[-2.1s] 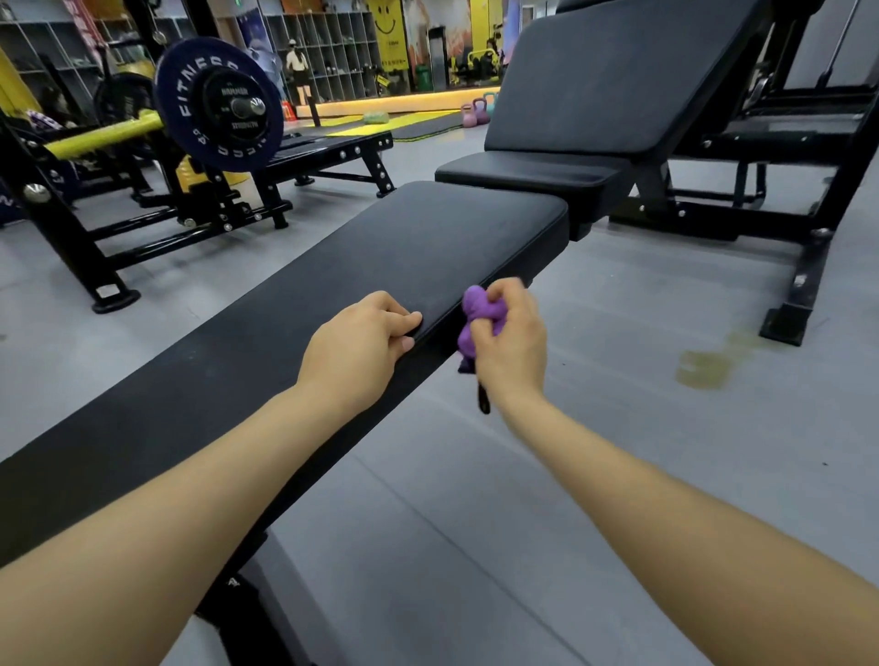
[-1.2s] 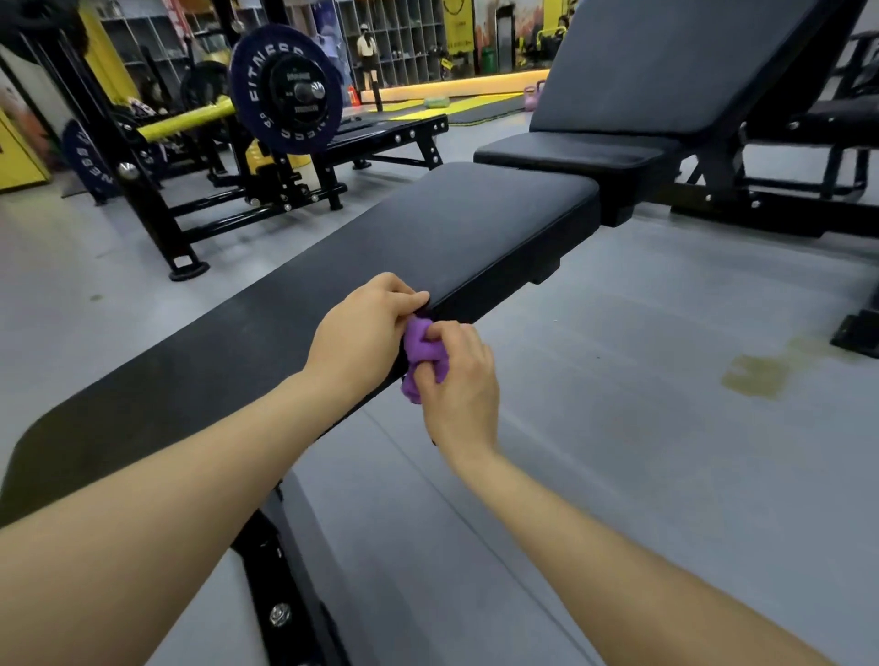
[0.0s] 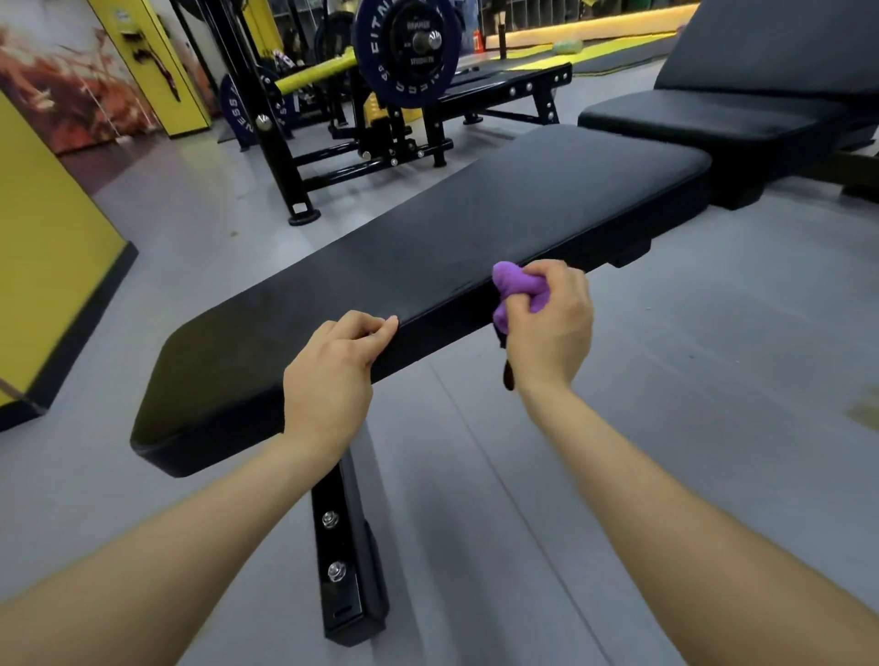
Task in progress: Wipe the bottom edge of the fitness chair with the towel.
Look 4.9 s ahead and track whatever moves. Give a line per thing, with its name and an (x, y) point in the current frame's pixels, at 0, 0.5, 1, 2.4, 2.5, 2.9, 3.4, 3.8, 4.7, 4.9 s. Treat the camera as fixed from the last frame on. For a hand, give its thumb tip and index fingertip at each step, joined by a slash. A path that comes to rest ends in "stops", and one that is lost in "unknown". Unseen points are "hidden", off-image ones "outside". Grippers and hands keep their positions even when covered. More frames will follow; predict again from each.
purple towel with black trim and loop: (516, 294) (513, 301) (360, 376) (303, 407) (267, 417) (169, 466) (104, 501) (104, 441) outside outside
left hand: (361, 353)/(393, 319) (365, 352)/(397, 314) (280, 392)/(300, 353) (152, 459)/(131, 428) (148, 459)/(131, 426) (129, 466)/(133, 433) (76, 481)/(100, 459) (95, 442)/(124, 440) outside outside
right hand: (521, 292)/(515, 278) (520, 302)/(517, 283) (369, 381)/(364, 357) (307, 411)/(312, 392) (273, 427)/(278, 405) (172, 478)/(175, 453) (118, 493)/(89, 475) (117, 434)/(99, 417) outside outside

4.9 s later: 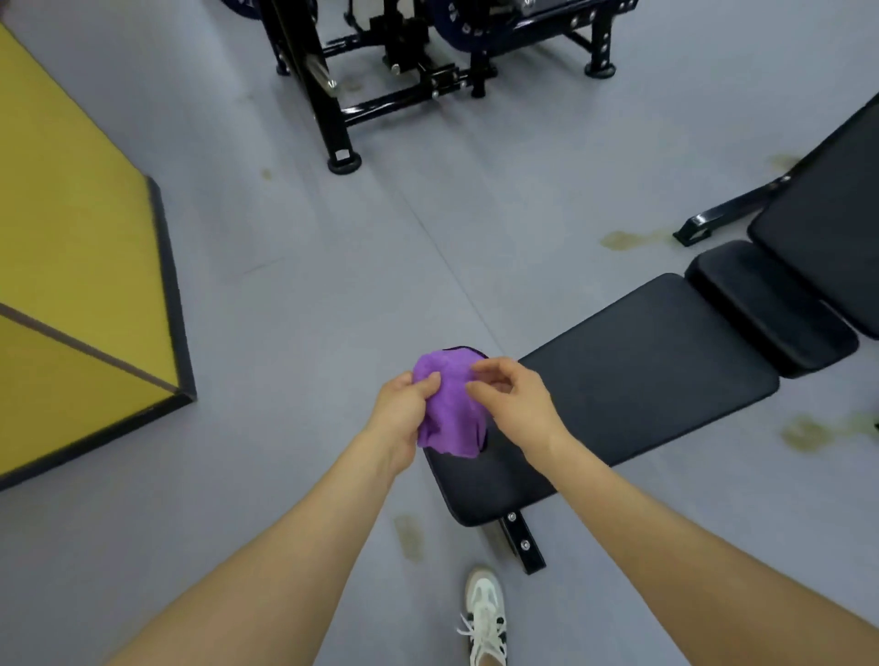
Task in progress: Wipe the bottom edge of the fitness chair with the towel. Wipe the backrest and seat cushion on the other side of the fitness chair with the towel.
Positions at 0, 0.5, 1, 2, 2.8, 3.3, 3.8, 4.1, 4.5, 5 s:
purple towel with black trim and loop: (452, 402) (459, 244) (473, 144) (784, 41) outside outside outside outside outside outside
left hand: (439, 376)/(449, 374) (446, 220)/(459, 212) (469, 122)/(473, 97) (793, 30)/(789, 3) outside outside outside stops
right hand: (469, 386)/(468, 370) (484, 185)/(471, 237) (487, 116)/(526, 146) (814, 32)/(849, 49) outside outside outside outside outside outside

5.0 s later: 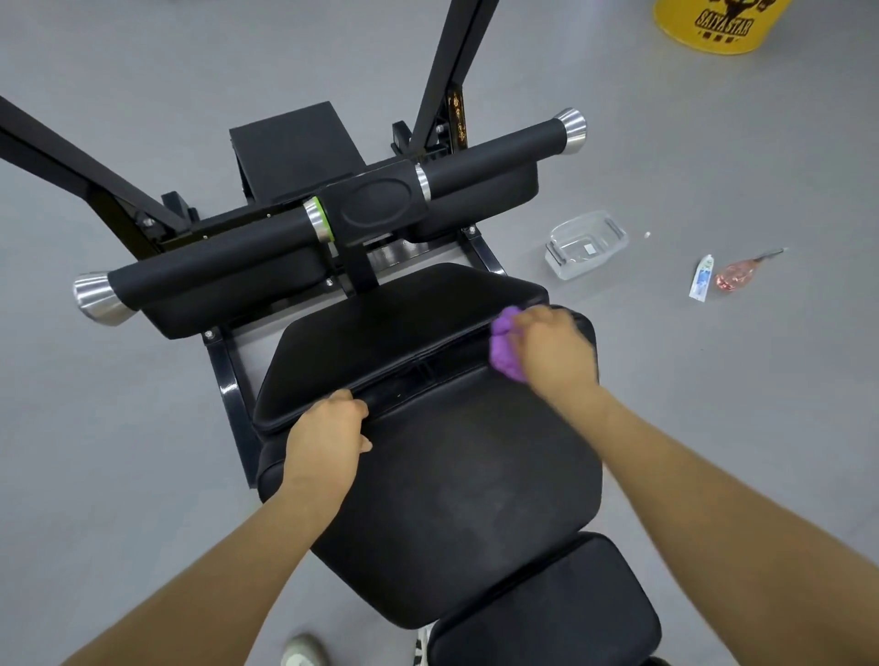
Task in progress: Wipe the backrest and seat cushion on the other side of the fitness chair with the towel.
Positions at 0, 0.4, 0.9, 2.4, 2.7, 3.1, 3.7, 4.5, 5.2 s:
purple towel with black trim and loop: (511, 343) (441, 379) (347, 429) (411, 392) (239, 481) (248, 475) (283, 600) outside (256, 569)
left hand: (360, 434)/(363, 406) (363, 433)/(365, 398) (301, 456)/(303, 430) (294, 460)/(297, 426) (239, 510)/(245, 497) (224, 531)/(229, 510) (240, 585)/(259, 579) outside (246, 561)/(229, 554)
right hand: (520, 332)/(512, 318) (444, 361)/(440, 350) (346, 411)/(342, 404) (425, 381)/(417, 366) (232, 466)/(229, 456) (250, 465)/(247, 447) (283, 571)/(288, 554) outside (358, 609)/(364, 571)

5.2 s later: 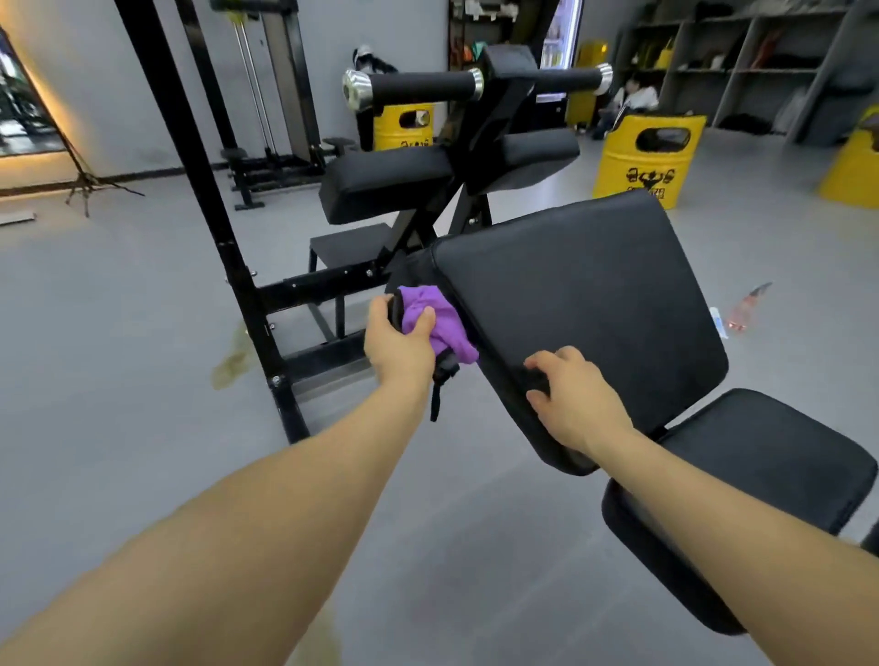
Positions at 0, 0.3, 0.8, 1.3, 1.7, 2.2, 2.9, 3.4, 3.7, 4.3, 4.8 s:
purple towel with black trim and loop: (433, 324) (450, 314) (446, 315) (454, 327) (482, 378) (520, 431) (516, 429) (579, 504) (637, 540) (669, 600) (661, 592)
left hand: (427, 307)/(412, 298) (449, 307)/(432, 283) (434, 305)/(428, 285) (438, 319)/(437, 300) (474, 370)/(474, 351) (508, 425)/(512, 413) (499, 423)/(502, 410) (564, 497)/(569, 495) (630, 553)/(645, 537) (655, 595)/(664, 582) (646, 588)/(647, 559)
right hand: (533, 383)/(528, 355) (536, 391)/(533, 357) (557, 422)/(539, 380) (578, 447)/(569, 411) (579, 447)/(570, 409) (603, 470)/(627, 455) (643, 501)/(673, 483) (652, 507)/(673, 485) (736, 559)/(750, 542) (744, 572)/(753, 547) (763, 606)/(766, 568)

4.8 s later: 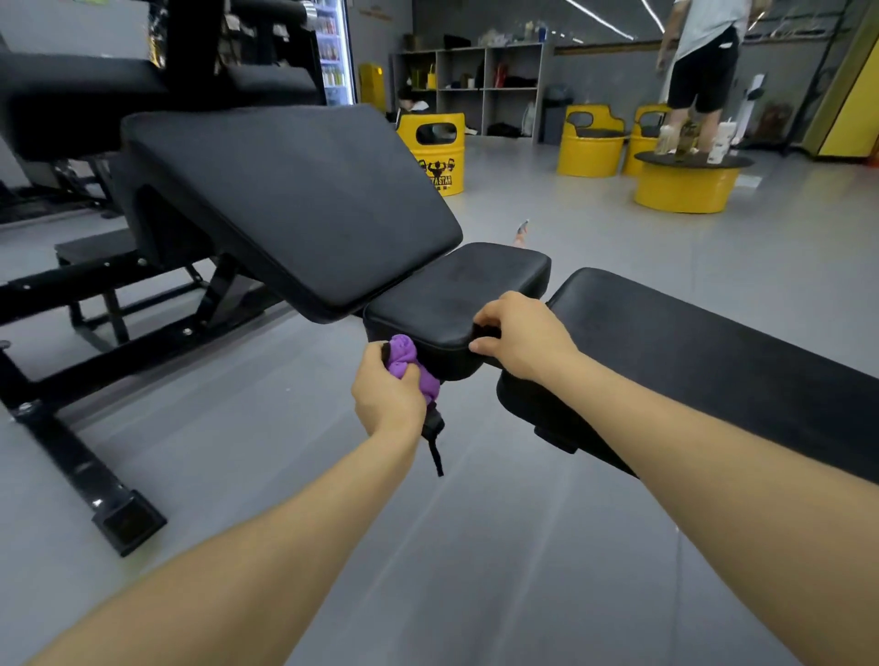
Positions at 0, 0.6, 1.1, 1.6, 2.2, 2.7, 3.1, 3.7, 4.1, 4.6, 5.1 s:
purple towel with black trim and loop: (411, 369) (389, 359) (410, 368) (456, 384) (613, 461) (703, 549) (663, 521) (797, 572) (747, 536) (792, 547) (857, 560)
left hand: (397, 370)/(396, 349) (377, 349)/(372, 337) (395, 359)/(396, 345) (440, 385)/(451, 373) (608, 459)/(606, 436) (701, 512)/(691, 509) (655, 499)/(681, 505) (599, 496)/(619, 443) (607, 493)/(627, 446) (648, 522)/(681, 478) (683, 551)/(727, 510)
right hand: (470, 338)/(474, 318) (480, 349)/(475, 310) (485, 345)/(486, 312) (551, 373)/(558, 352) (669, 435)/(671, 399) (722, 521)/(705, 504) (678, 552)/(656, 481) (839, 581)/(780, 538) (819, 548)/(744, 502) (847, 562)/(790, 514) outside

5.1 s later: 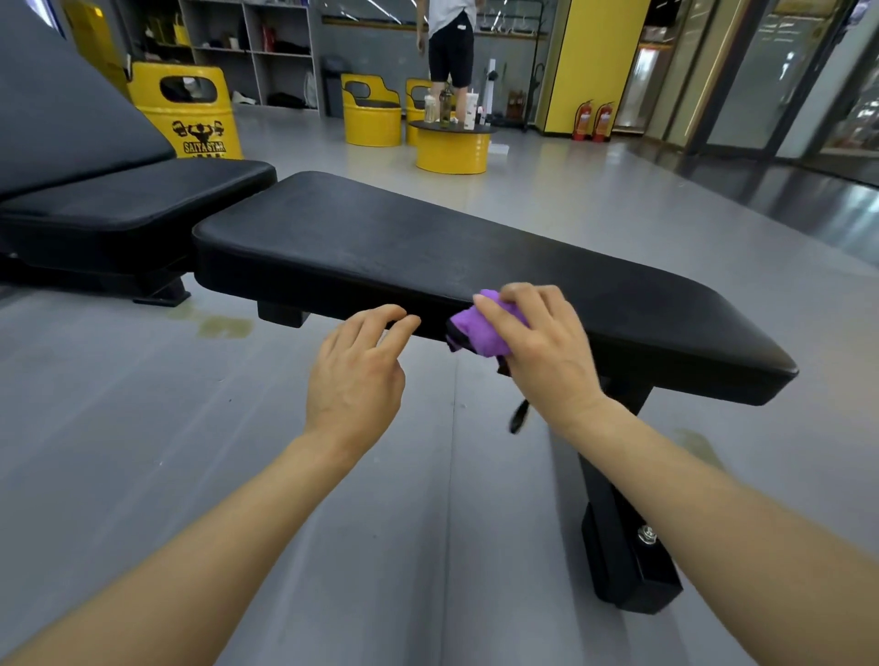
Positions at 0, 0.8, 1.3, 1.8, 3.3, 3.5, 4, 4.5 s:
purple towel with black trim and loop: (485, 325) (569, 339) (572, 343) (583, 348) (581, 347) (535, 329) (522, 320) (539, 321)
left hand: (384, 366)/(405, 320) (408, 365)/(432, 317) (413, 365)/(440, 319) (427, 370)/(457, 324) (424, 340)/(456, 293) (420, 340)/(453, 293) (418, 348)/(453, 294) (418, 355)/(452, 296)
right hand: (512, 330)/(491, 295) (584, 355)/(577, 311) (577, 361)/(573, 313) (597, 363)/(587, 318) (571, 370)/(573, 356) (520, 335)/(529, 321) (518, 331)/(530, 323) (526, 327)/(539, 328)

